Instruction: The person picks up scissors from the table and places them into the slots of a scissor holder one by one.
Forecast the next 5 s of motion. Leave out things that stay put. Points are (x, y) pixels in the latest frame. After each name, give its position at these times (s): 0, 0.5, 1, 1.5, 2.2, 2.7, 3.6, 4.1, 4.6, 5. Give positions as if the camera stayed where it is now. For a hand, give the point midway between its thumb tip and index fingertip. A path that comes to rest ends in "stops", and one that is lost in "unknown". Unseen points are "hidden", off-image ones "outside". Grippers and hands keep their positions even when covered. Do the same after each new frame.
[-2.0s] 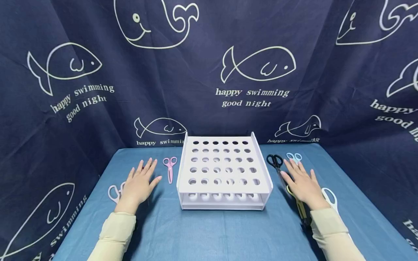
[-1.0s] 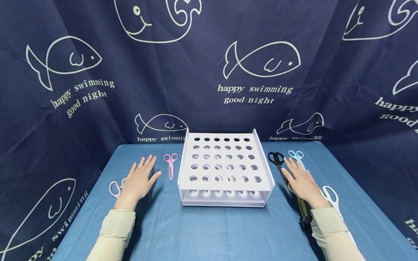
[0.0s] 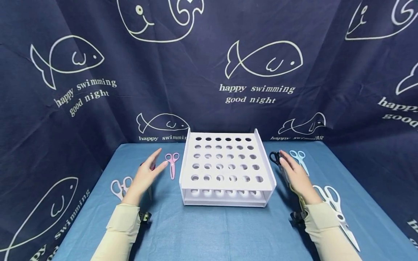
left hand: (167, 155) (178, 155) (183, 155) (185, 156) (188, 157) (189, 157) unknown
right hand: (286, 154) (280, 154) (277, 153) (273, 156) (272, 156) (272, 156) (272, 156) (281, 155) (295, 161) (306, 162)

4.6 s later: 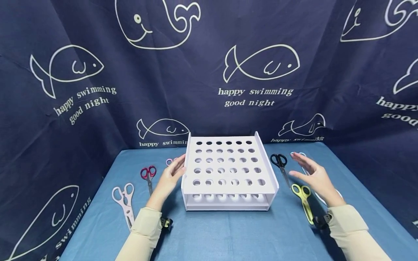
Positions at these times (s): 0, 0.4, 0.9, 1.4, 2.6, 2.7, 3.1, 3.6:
large white scissors: (331, 204) (331, 204) (331, 204) (331, 204) (331, 204) (331, 204) (331, 204) (338, 211)
right hand: (296, 162) (307, 163) (318, 167) (327, 170) (332, 186) (331, 186) (327, 191) (328, 193)

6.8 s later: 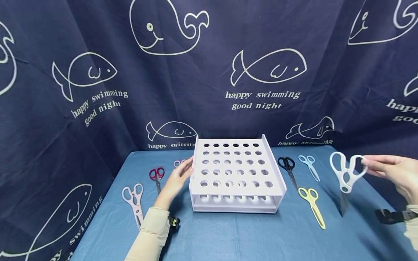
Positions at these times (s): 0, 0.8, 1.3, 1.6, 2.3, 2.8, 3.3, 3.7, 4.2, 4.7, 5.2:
large white scissors: hidden (323, 147) (306, 134) (295, 129) (272, 121) (257, 121) (250, 124) (246, 131) (244, 135) stops

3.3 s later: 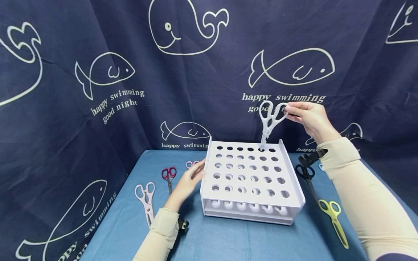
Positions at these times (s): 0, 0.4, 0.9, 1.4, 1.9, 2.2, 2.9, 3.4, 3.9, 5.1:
large white scissors: (268, 129) (263, 136) (261, 140) (261, 142) stops
right hand: (291, 107) (282, 113) (277, 118) (277, 123) (278, 126) (279, 127) (279, 128) (278, 128) (279, 127) (288, 126)

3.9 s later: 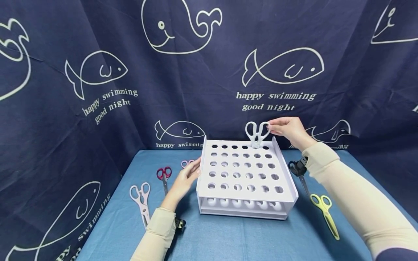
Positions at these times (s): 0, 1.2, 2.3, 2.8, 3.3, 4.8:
right hand: (272, 125) (281, 124) (303, 130) (314, 138) (320, 148) (327, 184)

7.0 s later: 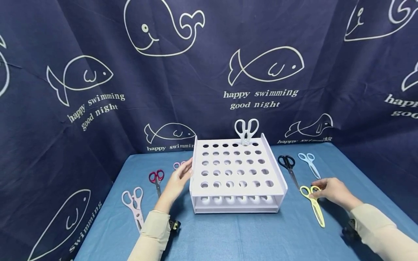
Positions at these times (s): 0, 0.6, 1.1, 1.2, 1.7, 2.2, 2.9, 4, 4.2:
yellow scissors: (314, 202) (314, 202) (317, 203) (317, 203) (318, 200) (318, 181) (314, 151) (287, 125) (280, 123)
right hand: (316, 191) (319, 189) (322, 189) (322, 189) (322, 186) (327, 165) (329, 136) (303, 111) (295, 110)

